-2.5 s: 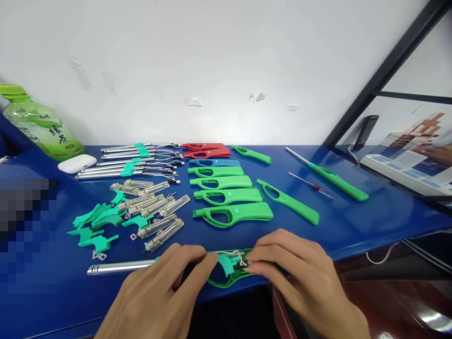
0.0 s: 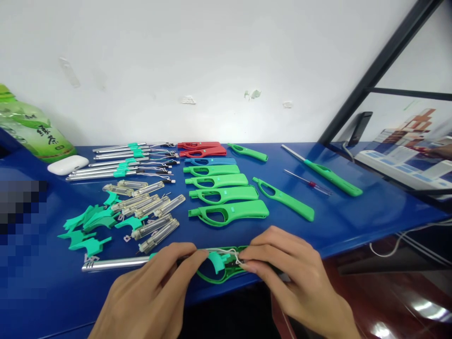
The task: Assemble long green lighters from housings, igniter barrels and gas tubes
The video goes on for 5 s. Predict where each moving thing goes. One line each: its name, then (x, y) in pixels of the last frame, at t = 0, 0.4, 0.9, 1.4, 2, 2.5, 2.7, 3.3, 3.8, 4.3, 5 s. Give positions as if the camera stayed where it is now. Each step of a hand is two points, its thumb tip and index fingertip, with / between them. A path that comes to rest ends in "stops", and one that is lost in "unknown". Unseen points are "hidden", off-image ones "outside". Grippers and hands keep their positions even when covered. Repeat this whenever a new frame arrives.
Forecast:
left hand: (172, 270)/(200, 252) (169, 270)/(200, 251) (174, 272)/(202, 251) (169, 274)/(205, 250) (172, 271)/(206, 253) (169, 269)/(208, 256) (170, 269)/(207, 255) (176, 279)/(205, 257) (176, 283)/(205, 258) (174, 283)/(206, 260) (183, 279)/(211, 254)
right hand: (246, 258)/(240, 261) (245, 259)/(236, 261) (249, 255)/(240, 261) (243, 260)/(232, 261) (238, 259)/(234, 265) (240, 259)/(236, 266) (247, 252)/(239, 257) (225, 248)/(232, 261) (225, 251)/(234, 260) (224, 254)/(236, 259) (243, 264)/(243, 276)

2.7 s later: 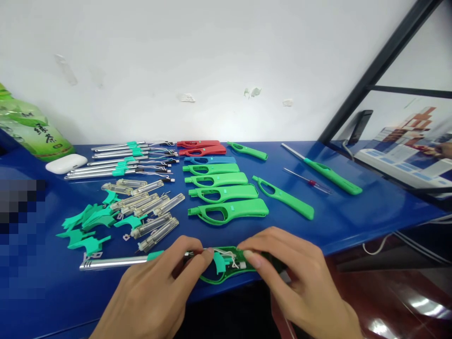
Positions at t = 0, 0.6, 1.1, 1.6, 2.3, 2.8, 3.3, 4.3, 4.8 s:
left hand: (170, 268)/(206, 254) (176, 277)/(205, 256) (176, 282)/(204, 257) (174, 282)/(206, 259) (183, 277)/(211, 253) (176, 265)/(213, 251) (190, 269)/(216, 255) (209, 285)/(215, 256) unknown
right hand: (247, 250)/(239, 255) (225, 247)/(232, 259) (225, 249)/(234, 259) (224, 252)/(236, 258) (243, 262)/(243, 275) (248, 262)/(243, 271) (249, 262)/(240, 268) (245, 270)/(238, 264) (245, 271)/(239, 265)

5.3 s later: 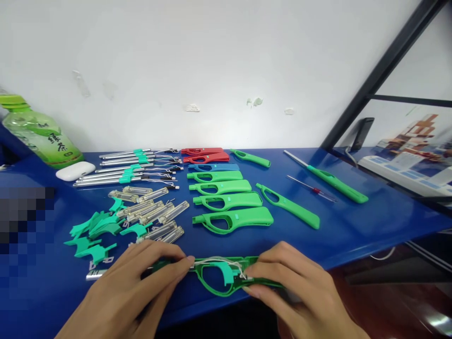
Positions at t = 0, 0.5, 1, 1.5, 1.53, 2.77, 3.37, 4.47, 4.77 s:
left hand: (174, 269)/(193, 262) (158, 275)/(196, 259) (195, 278)/(206, 254) (160, 275)/(199, 264) (159, 273)/(199, 265) unknown
right hand: (252, 284)/(245, 280) (251, 282)/(245, 277) (252, 283)/(245, 278) (253, 282)/(246, 277) (252, 282)/(245, 278) (254, 280)/(247, 276) (257, 277)/(251, 275) (215, 258)/(221, 262) (223, 264)/(225, 270)

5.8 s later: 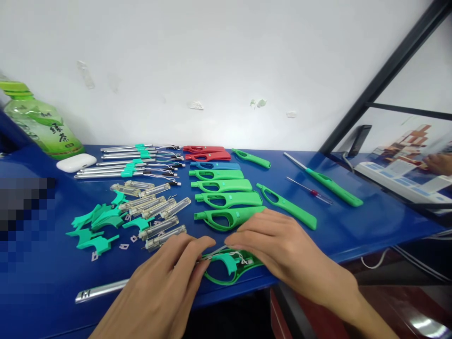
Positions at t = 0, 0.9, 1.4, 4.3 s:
left hand: (202, 263)/(215, 245) (189, 264)/(212, 254) (186, 264)/(213, 253) (111, 245)/(128, 229)
right hand: (233, 248)/(224, 248) (316, 192)/(309, 191) (311, 198)/(306, 194) (308, 201)/(307, 195)

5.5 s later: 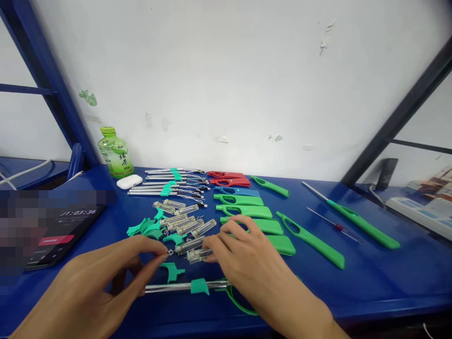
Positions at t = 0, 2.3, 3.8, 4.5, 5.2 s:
open green lighter housing with silver barrel: (230, 289) hidden (255, 291) (256, 294) (259, 292)
clear gas tube: (201, 254) (306, 245) (286, 271) stops
right hand: (207, 247)/(207, 249) (301, 251)/(292, 240) (296, 269)/(280, 264) (292, 271)/(277, 266) (292, 272)/(277, 266)

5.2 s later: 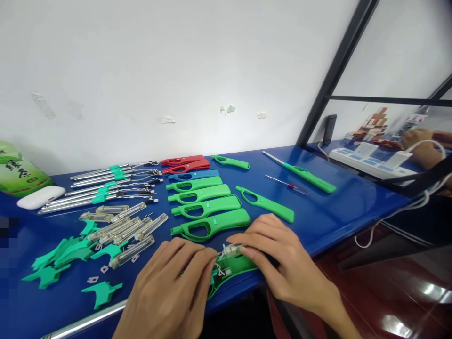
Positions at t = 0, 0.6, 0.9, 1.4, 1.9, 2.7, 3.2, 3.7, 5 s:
open green lighter housing with silver barrel: (218, 274) (217, 275) (217, 275) (217, 275) (217, 275) (218, 275) (219, 273) (226, 271) (224, 269)
left hand: (207, 258)/(217, 258) (205, 259)/(216, 258) (207, 257)/(218, 257) (206, 258)/(219, 256) (200, 263)/(220, 254) (204, 264)/(217, 250) (209, 276)/(217, 256) (210, 278)/(225, 265) (203, 281)/(224, 258)
right hand: (242, 247)/(227, 247) (242, 247)/(228, 246) (240, 249)/(226, 246) (239, 253)/(222, 245) (241, 252)/(224, 247) (240, 252)/(229, 245) (242, 244)/(232, 250) (242, 248)/(225, 250) (265, 228)/(254, 229)

